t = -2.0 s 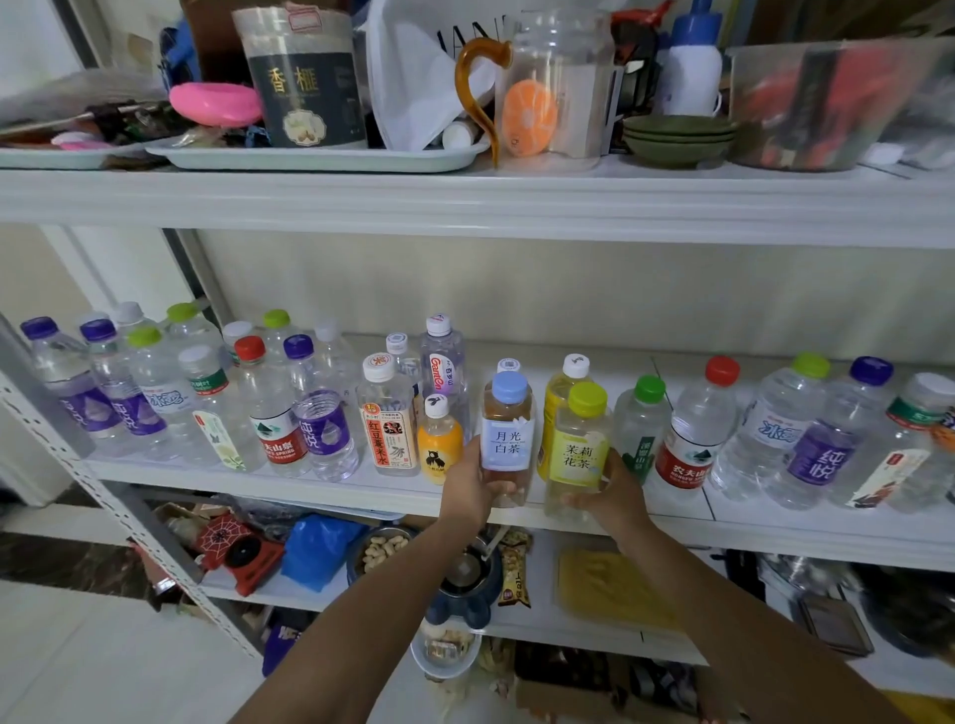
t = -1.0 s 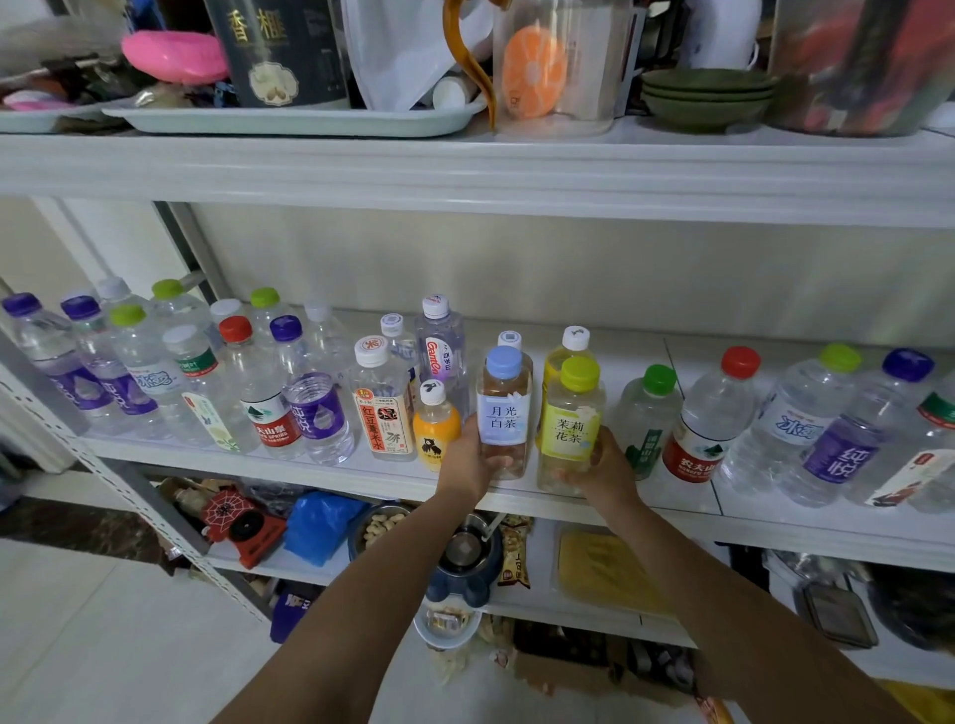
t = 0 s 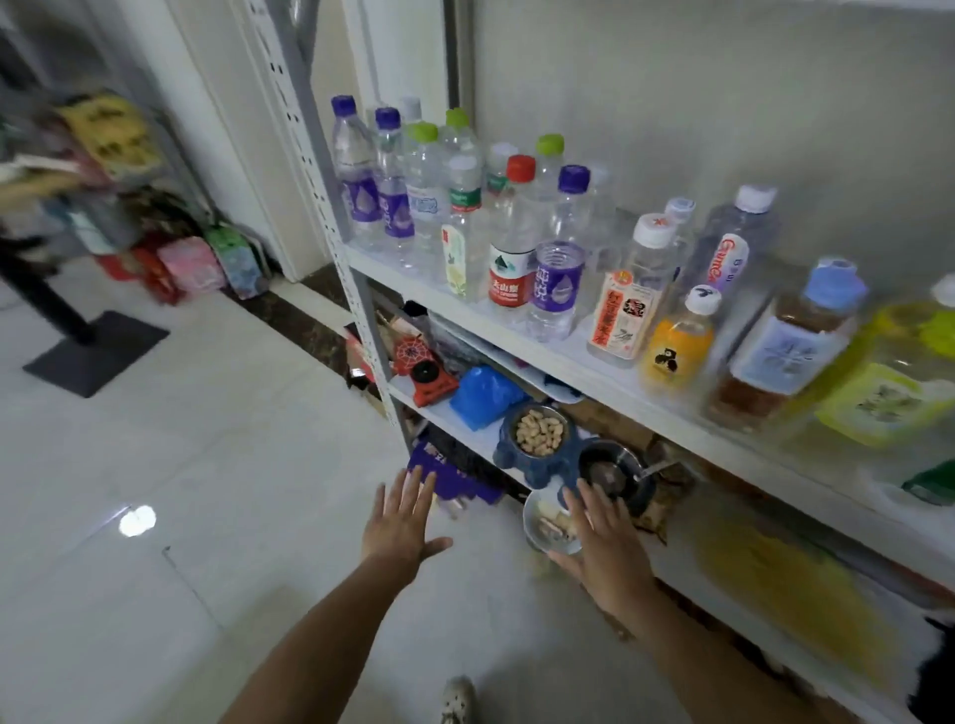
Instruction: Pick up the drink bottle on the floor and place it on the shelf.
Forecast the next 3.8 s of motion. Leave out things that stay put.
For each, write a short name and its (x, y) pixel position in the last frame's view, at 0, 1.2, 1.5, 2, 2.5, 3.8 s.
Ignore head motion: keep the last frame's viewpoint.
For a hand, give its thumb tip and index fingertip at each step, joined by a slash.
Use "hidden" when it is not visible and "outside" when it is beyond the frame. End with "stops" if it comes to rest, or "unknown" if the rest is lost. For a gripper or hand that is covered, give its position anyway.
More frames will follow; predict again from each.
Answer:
yellow-label jasmine tea bottle: hidden (442, 505) (441, 502) (443, 517) (459, 562) outside
left hand: (452, 529)/(426, 464) (466, 543)/(452, 517) (468, 515)/(456, 497) (447, 547)/(455, 522) (458, 605)/(472, 579) outside
right hand: (548, 568)/(568, 500) (474, 555)/(488, 528) (484, 549)/(500, 526) (474, 555)/(488, 529) (496, 588)/(510, 566) outside

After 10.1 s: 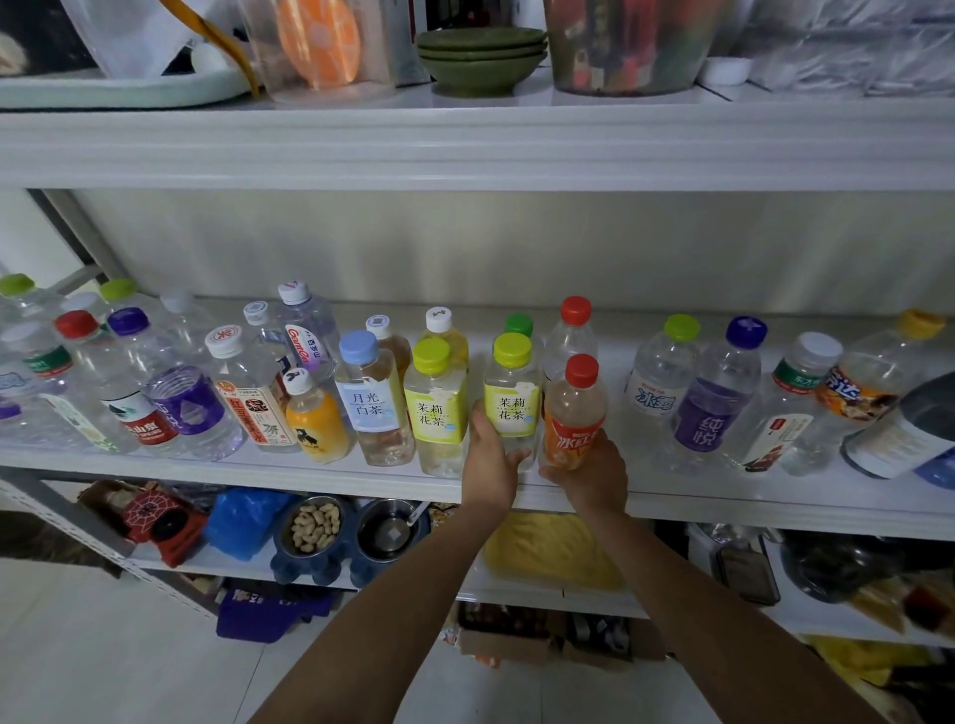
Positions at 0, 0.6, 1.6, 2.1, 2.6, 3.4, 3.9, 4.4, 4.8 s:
yellow-label jasmine tea bottle: (510, 402) (510, 399) (492, 387) stops
red-capped iced tea bottle with orange label: (573, 418) (573, 418) (593, 439) stops
left hand: (521, 452)/(486, 402) (524, 451)/(480, 406) outside/(686, 659) outside outside outside/(737, 687) outside/(734, 688) outside/(699, 686) outside/(720, 684)
right hand: (534, 472)/(575, 441) (534, 469)/(576, 441) outside outside outside outside outside outside outside

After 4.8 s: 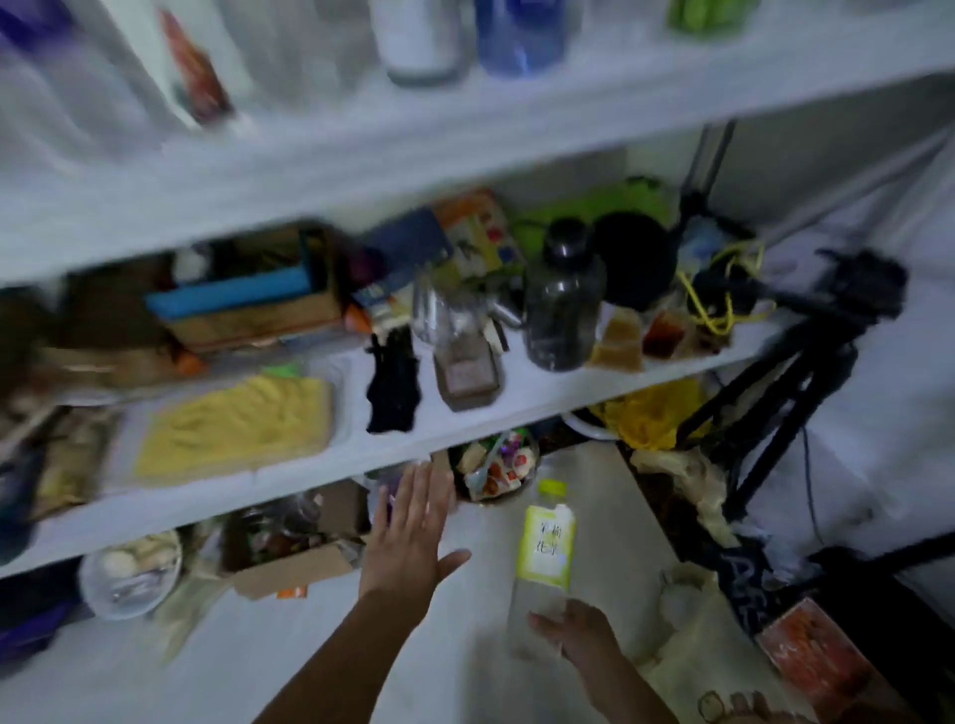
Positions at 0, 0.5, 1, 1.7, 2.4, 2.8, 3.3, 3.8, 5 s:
yellow-label jasmine tea bottle: (542, 569) (86, 20) outside outside outside outside outside outside outside
left hand: (463, 554)/(433, 499) outside unknown
right hand: (518, 614)/(530, 620) (230, 363)/(301, 293) outside outside outside outside outside outside outside

